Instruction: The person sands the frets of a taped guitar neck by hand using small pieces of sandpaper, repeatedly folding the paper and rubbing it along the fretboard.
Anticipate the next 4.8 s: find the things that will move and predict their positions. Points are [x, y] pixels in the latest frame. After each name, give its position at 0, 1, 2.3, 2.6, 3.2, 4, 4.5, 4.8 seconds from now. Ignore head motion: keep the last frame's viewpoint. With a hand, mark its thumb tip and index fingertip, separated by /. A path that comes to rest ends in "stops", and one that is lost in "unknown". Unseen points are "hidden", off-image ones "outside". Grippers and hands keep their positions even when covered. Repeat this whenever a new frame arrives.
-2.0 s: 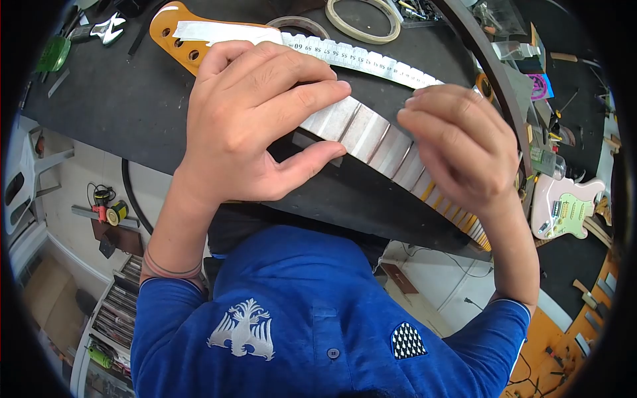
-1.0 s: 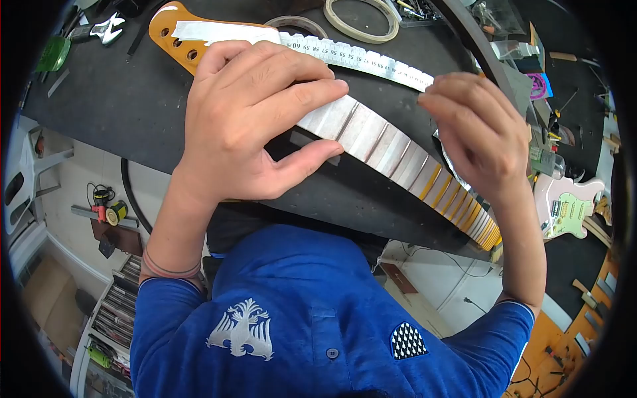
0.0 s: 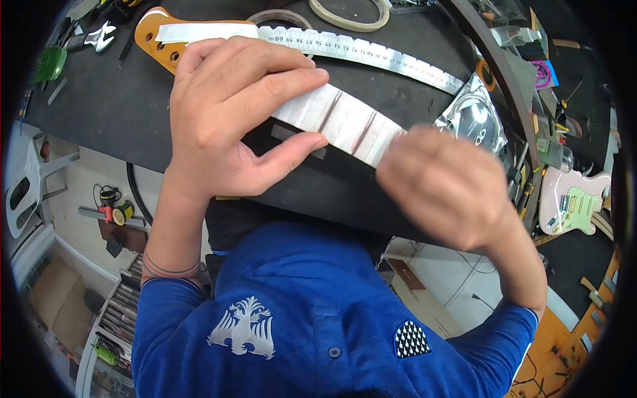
right hand: [410, 183]/[393, 165] [412, 179]/[394, 157] [403, 187]/[387, 170] [404, 186]/[390, 169] [402, 182]/[391, 165] [415, 168]/[408, 148] [442, 118]/[430, 105] [413, 174]/[401, 151]

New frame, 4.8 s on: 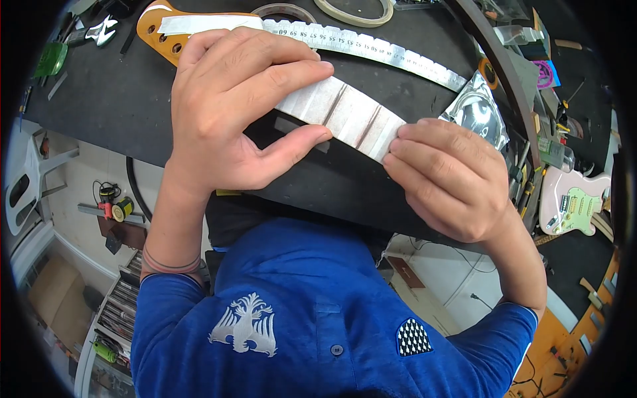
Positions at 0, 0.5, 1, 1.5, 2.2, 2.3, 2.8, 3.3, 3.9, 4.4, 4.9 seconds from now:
black sandpaper strip: hidden hidden hidden [492, 306] [428, 320] [427, 322] [421, 318] [407, 308] hidden hidden [424, 297]
left hand: [310, 129]/[322, 69] [310, 129]/[322, 69] [307, 128]/[319, 68] [461, 252]/[484, 242] [442, 278]/[456, 284] [442, 276]/[458, 284] [438, 273]/[451, 277] [416, 259]/[425, 261] [382, 252]/[397, 257] [395, 260]/[403, 262] [410, 296]/[411, 291]
right hand: [416, 169]/[405, 146] [418, 169]/[406, 140] [458, 100]/[451, 86] [523, 249]/[510, 213] [456, 275]/[463, 263] [456, 274]/[463, 265] [452, 273]/[461, 267] [434, 260]/[441, 249] [388, 260]/[405, 264] [398, 269]/[413, 274] [414, 294]/[425, 302]

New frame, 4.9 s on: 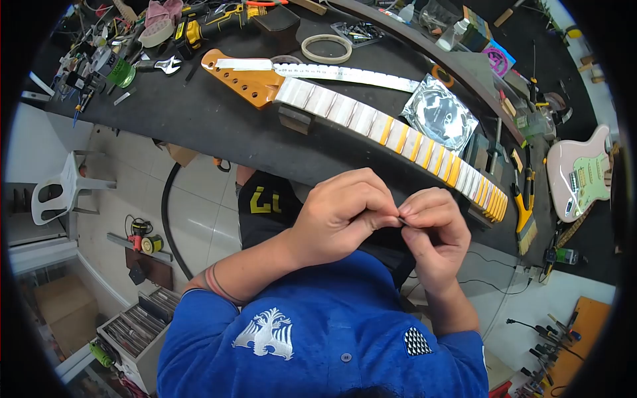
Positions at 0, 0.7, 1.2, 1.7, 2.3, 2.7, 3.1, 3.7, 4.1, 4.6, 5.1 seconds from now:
left hand: [393, 225]/[388, 212] [306, 92]/[310, 78] [306, 101]/[314, 84] [327, 121]/[327, 91] [340, 133]/[333, 93] stops
right hand: [398, 227]/[406, 222] [413, 101]/[404, 86] [389, 137]/[379, 121] [388, 140]/[378, 124] [388, 147]/[380, 133] [391, 141]/[379, 127] [387, 141]/[374, 128] [393, 134]/[375, 118] [387, 135]/[379, 122] [390, 133]/[380, 115] [383, 143]/[372, 134]

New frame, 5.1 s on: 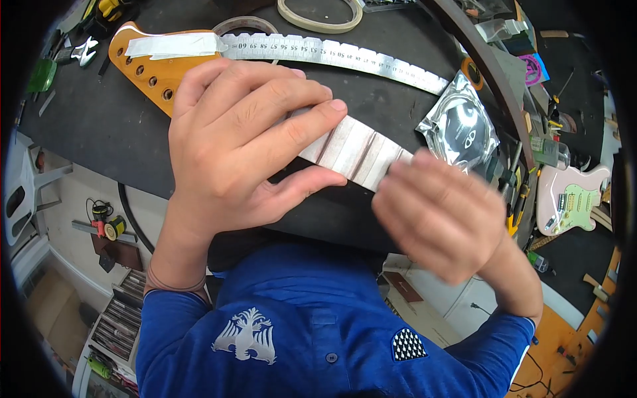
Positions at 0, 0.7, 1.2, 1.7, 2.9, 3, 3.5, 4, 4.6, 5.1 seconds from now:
right hand: [399, 198]/[388, 190] [408, 198]/[393, 183] [454, 155]/[439, 132] [423, 214]/[412, 196] [425, 201]/[419, 190] [422, 206]/[416, 196] [422, 215]/[412, 199] [421, 211]/[411, 199] [419, 215]/[409, 201] [439, 181]/[428, 167]

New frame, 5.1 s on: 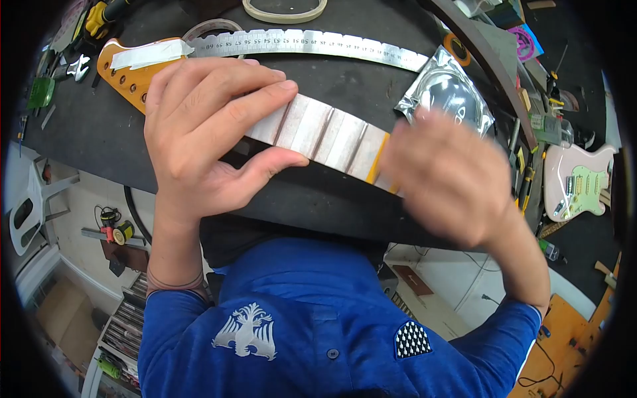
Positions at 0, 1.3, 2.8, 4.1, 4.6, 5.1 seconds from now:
black sandpaper strip: hidden [386, 317] [422, 297] hidden hidden hidden
left hand: [298, 157]/[284, 86] [384, 267]/[391, 263] [396, 275]/[401, 279] [388, 288]/[388, 282] [398, 291]/[395, 286] [394, 288]/[388, 281]
right hand: [419, 158]/[401, 142] [396, 266]/[397, 259] [403, 294]/[415, 290] [427, 194]/[421, 175] [421, 209]/[411, 192] [423, 197]/[414, 178]

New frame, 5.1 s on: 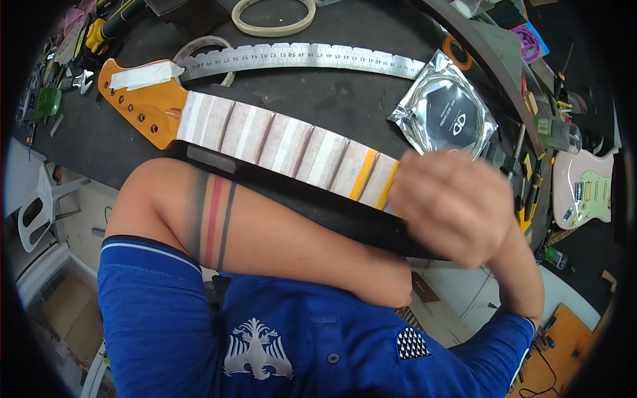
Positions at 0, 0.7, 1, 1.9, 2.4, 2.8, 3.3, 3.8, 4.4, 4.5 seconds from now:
black sandpaper strip: hidden hidden hidden hidden hidden hidden hidden [566, 222] [531, 307] [535, 307]
left hand: [391, 298]/[386, 291] [399, 298]/[399, 297] [382, 298]/[382, 292] [387, 297]/[388, 292] [381, 297]/[380, 290] [384, 298]/[384, 293] [384, 300]/[382, 290] [470, 336]/[491, 336] [483, 329]/[488, 317] [493, 324]/[501, 313]
right hand: [413, 213]/[401, 194] [417, 205]/[402, 192] [421, 191]/[406, 173] [410, 207]/[400, 195] [420, 193]/[403, 177] [410, 213]/[395, 199] [431, 169]/[417, 162] [577, 232]/[577, 210] [566, 298]/[575, 286] [564, 301]/[572, 287]

